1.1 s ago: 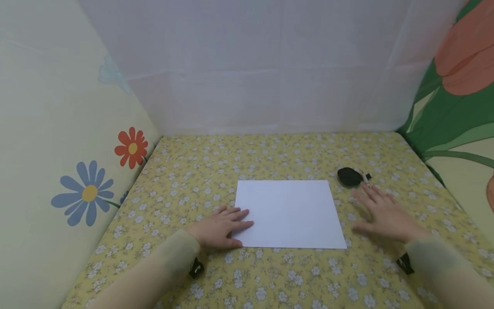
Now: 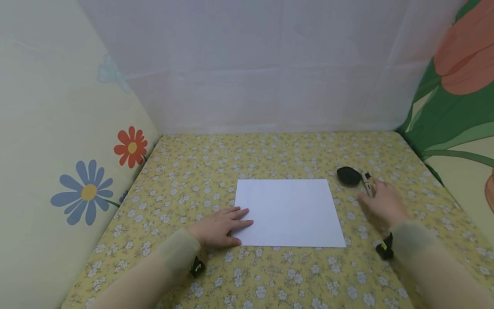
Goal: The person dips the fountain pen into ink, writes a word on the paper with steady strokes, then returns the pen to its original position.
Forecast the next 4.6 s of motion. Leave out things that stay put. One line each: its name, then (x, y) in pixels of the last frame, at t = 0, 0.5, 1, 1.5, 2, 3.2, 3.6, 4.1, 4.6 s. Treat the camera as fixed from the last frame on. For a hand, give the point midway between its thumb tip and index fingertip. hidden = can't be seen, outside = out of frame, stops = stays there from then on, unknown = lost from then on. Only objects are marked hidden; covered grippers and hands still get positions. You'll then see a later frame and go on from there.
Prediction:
right hand: (357, 184) (360, 186) (360, 187) (361, 190) (361, 191) (358, 196) (359, 193) (356, 191) (351, 188)

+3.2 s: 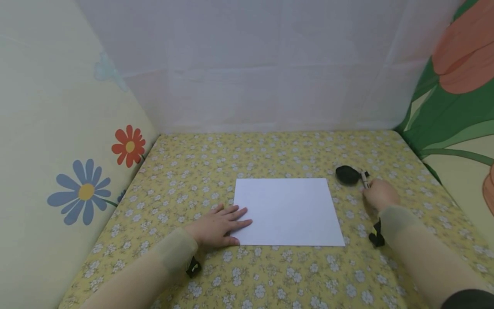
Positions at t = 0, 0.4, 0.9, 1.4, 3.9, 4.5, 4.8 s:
right hand: (357, 195) (357, 192) (354, 190) (350, 187) (351, 184) (354, 182) (356, 177)

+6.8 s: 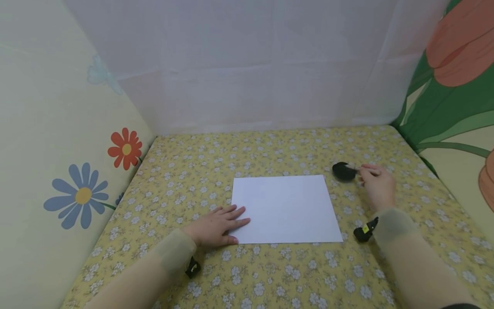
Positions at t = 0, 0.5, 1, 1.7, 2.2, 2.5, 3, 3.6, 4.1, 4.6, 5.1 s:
beige fountain pen: (362, 169) (359, 171) (344, 172) (319, 177) (309, 181) (303, 184) (294, 190) (286, 194) (283, 197) stops
right hand: (353, 166) (350, 168) (332, 169) (310, 175) (300, 179) (293, 182) (284, 189) (276, 193) (274, 196) stops

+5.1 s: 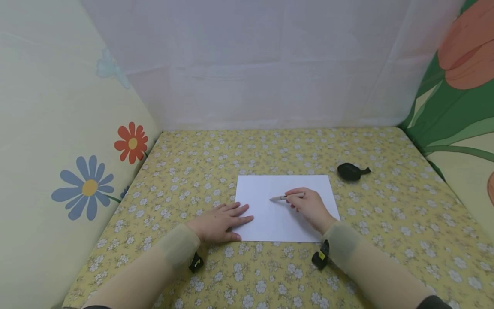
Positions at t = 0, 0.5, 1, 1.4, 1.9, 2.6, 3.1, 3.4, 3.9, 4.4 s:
beige fountain pen: (288, 197) (292, 197) (296, 197) (301, 196) (306, 196) (306, 196) (307, 193) (301, 191) (294, 192) (294, 191)
right hand: (278, 196) (283, 196) (288, 196) (292, 196) (297, 195) (297, 195) (295, 191) (290, 190) (283, 190) (282, 190)

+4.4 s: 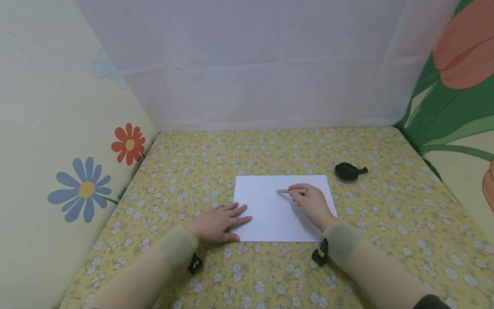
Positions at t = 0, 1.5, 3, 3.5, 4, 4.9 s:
beige fountain pen: (292, 191) (289, 202) (285, 213) (285, 212) (292, 199) (292, 200)
right hand: (281, 190) (279, 203) (276, 214) (276, 211) (282, 199) (282, 201)

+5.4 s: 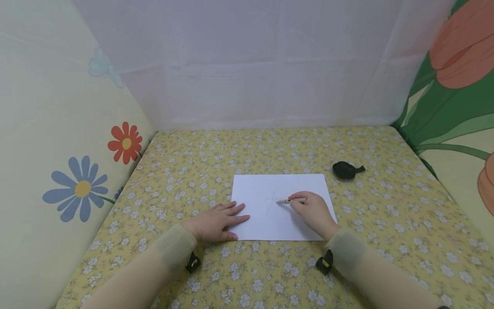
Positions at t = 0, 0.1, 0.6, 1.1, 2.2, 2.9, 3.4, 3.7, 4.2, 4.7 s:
beige fountain pen: (291, 201) (292, 201) (294, 204) (298, 207) (304, 209) (315, 195) (332, 184) (342, 180) (351, 177) (357, 174)
right hand: (281, 201) (281, 201) (285, 204) (289, 206) (294, 207) (305, 192) (324, 182) (332, 176) (341, 175) (351, 172)

